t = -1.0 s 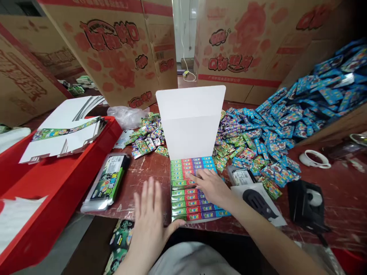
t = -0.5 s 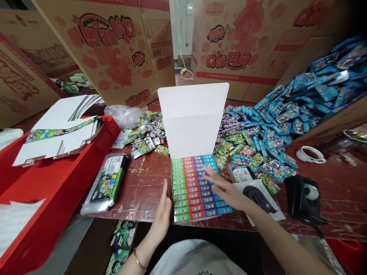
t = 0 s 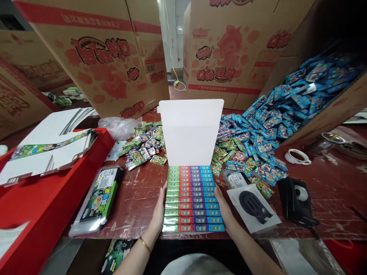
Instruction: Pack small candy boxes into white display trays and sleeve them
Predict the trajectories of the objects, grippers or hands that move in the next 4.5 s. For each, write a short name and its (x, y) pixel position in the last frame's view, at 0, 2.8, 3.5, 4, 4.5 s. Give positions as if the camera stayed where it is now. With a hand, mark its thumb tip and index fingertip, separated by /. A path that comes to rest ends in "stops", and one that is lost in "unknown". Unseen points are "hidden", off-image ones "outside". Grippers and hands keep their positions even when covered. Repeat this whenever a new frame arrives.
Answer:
white candy display box with green printed lid: (193, 187) (185, 172) stops
right hand: (217, 186)/(211, 179) (330, 201)/(316, 202) (324, 205)/(313, 205) (322, 231)/(315, 236) (265, 203)/(253, 207)

